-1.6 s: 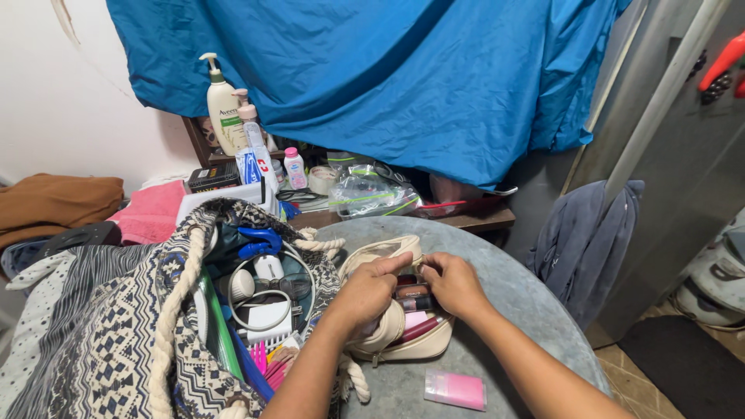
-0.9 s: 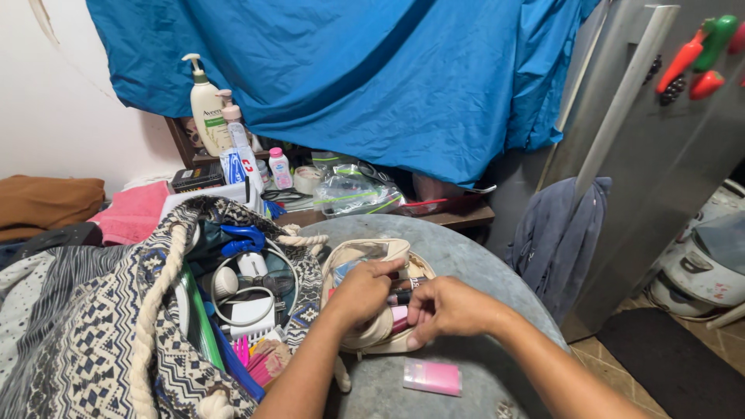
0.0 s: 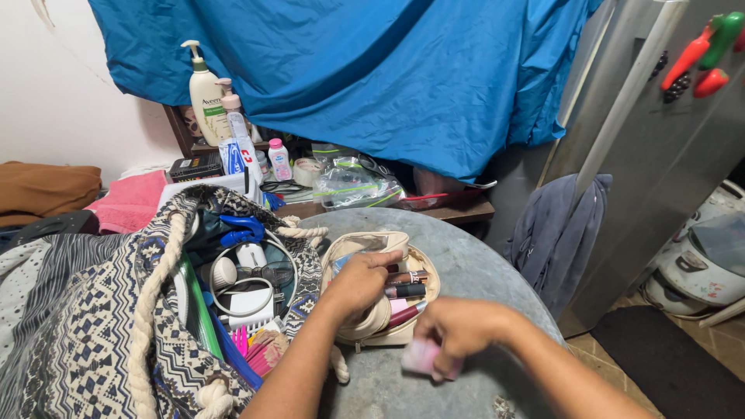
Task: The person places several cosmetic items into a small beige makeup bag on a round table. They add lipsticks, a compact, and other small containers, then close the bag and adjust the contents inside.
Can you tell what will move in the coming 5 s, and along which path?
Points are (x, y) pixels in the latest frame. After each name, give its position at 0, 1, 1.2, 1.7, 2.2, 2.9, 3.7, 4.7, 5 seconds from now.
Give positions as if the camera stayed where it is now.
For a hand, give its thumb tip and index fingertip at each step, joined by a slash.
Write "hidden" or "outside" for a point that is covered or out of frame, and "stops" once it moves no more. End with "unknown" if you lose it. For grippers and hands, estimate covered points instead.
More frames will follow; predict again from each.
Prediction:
flat pink case: (428, 360) (419, 250) (404, 253) hidden hidden hidden hidden hidden hidden
left hand: (384, 276)/(405, 254) (371, 269)/(389, 245) (371, 272)/(390, 246) (380, 270)/(397, 246) (380, 263)/(376, 255) (384, 269)/(377, 257) (402, 293)/(387, 262) (390, 280)/(383, 264) (384, 277)/(383, 263)
right hand: (444, 374)/(424, 362) (423, 250)/(423, 235) (409, 253)/(411, 240) (407, 261)/(405, 241) (414, 266)/(410, 255) (404, 303)/(426, 266) (411, 292)/(406, 276) (414, 310)/(407, 327) (354, 362)/(370, 333)

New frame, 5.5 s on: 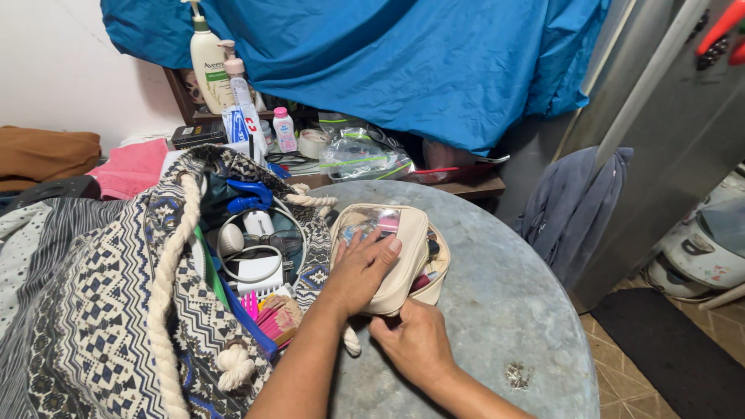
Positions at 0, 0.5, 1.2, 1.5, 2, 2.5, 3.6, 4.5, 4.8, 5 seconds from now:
beige makeup bag: (388, 260) (391, 260) (396, 248) (399, 252) (398, 247) (389, 236) (397, 218) (393, 206) stops
left hand: (396, 247)/(396, 238) (406, 250)/(397, 238) (427, 304)/(404, 250) (409, 300)/(398, 256) (397, 289)/(396, 244) (433, 274)/(418, 229) (425, 271)/(393, 217) (404, 237)/(381, 206) (394, 228)/(382, 196) (393, 241)/(380, 210)
right hand: (376, 320)/(376, 306) (401, 322)/(404, 309) (434, 301)/(441, 297) (439, 299)/(450, 297) (444, 284)/(451, 281) (425, 293)/(432, 292) (419, 235)/(426, 236) (419, 207)/(429, 206) (402, 227)/(413, 228) (404, 222)/(416, 223)

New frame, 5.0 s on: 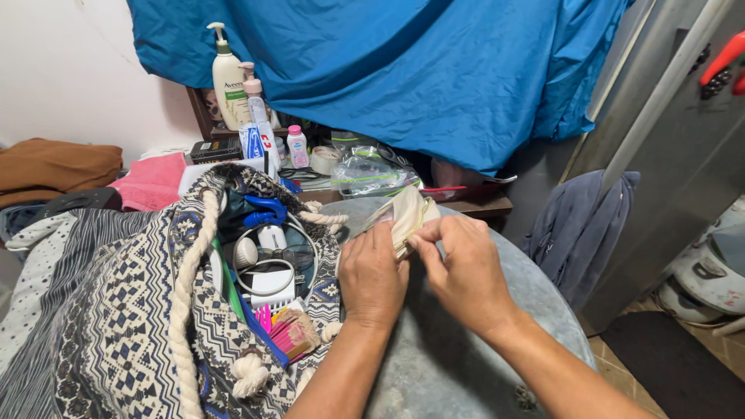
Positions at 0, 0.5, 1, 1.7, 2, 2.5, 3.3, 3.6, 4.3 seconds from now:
beige makeup bag: (402, 225) (405, 225) (402, 232) (394, 239) (396, 247) (397, 257) (400, 274) (401, 274) (412, 266)
left hand: (405, 258)/(392, 228) (417, 247)/(393, 222) (389, 239)/(375, 220) (379, 242)/(368, 237) (410, 222)/(386, 216) (402, 243)/(393, 226) (402, 239)/(391, 219) (403, 237)/(391, 218) (404, 226)/(403, 217)
right hand: (416, 240)/(428, 241) (436, 219)/(440, 218) (403, 242)/(413, 233) (433, 202)/(448, 192) (417, 202)/(433, 189) (420, 194)/(432, 178) (416, 214)/(429, 197) (421, 219)/(433, 200) (434, 197)/(441, 198)

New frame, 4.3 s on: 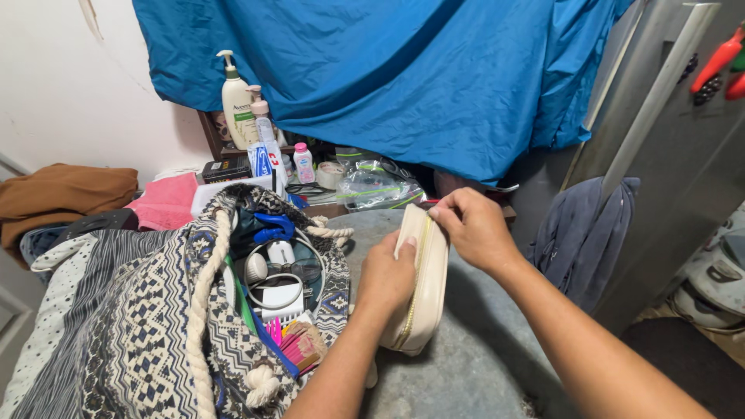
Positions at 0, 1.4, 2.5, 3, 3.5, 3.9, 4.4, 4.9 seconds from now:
beige makeup bag: (417, 279) (408, 269) (413, 259) (423, 296) (429, 305) (426, 302) (434, 306) (436, 309)
left hand: (408, 241)/(406, 232) (387, 244)/(393, 255) (407, 200)/(410, 223) (414, 259)/(404, 242) (399, 257)/(396, 222) (391, 260)/(391, 223) (401, 260)/(410, 226) (404, 258)/(414, 224)
right hand: (436, 211)/(443, 212) (396, 308)/(407, 302) (412, 296)/(418, 287) (432, 258)/(447, 227) (435, 269)/(427, 256) (419, 289)/(401, 267) (414, 284)/(416, 269) (412, 291)/(421, 274)

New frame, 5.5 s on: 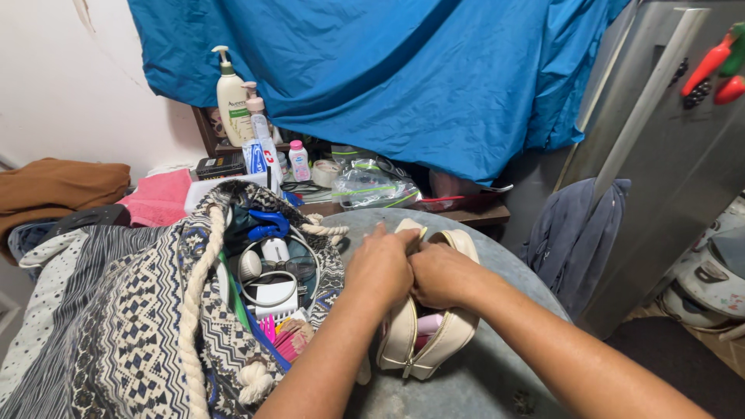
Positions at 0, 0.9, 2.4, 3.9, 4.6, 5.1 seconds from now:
beige makeup bag: (426, 300) (432, 305) (427, 303) (426, 305) (428, 308) (439, 309)
left hand: (399, 264)/(414, 231) (427, 270)/(426, 262) (398, 279)/(419, 267) (395, 272)/(421, 252) (405, 277)/(432, 260) (417, 279)/(445, 259)
right hand: (409, 289)/(412, 284) (439, 308)/(423, 296) (413, 318)/(401, 313) (407, 344)/(397, 325) (445, 273)/(436, 267) (439, 289)/(436, 273)

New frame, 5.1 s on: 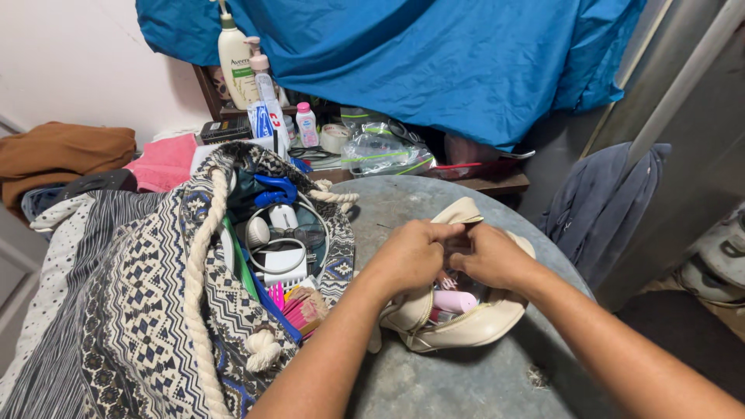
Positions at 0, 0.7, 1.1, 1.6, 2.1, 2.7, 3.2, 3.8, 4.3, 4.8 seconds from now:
left hand: (431, 250)/(462, 230) (444, 247)/(471, 225) (434, 246)/(467, 223) (449, 258)/(472, 230) (427, 251)/(455, 231) (423, 250)/(455, 226) (429, 248)/(459, 225) (443, 255)/(473, 234) (453, 257)/(477, 235) (433, 251)/(464, 226)
right hand: (454, 261)/(451, 245) (437, 279)/(438, 261) (438, 269)/(452, 270) (441, 275)/(443, 267) (445, 264)/(441, 257) (427, 303)/(415, 300) (456, 258)/(449, 248) (452, 260)/(449, 248) (457, 265)/(449, 253) (451, 253)/(444, 246)

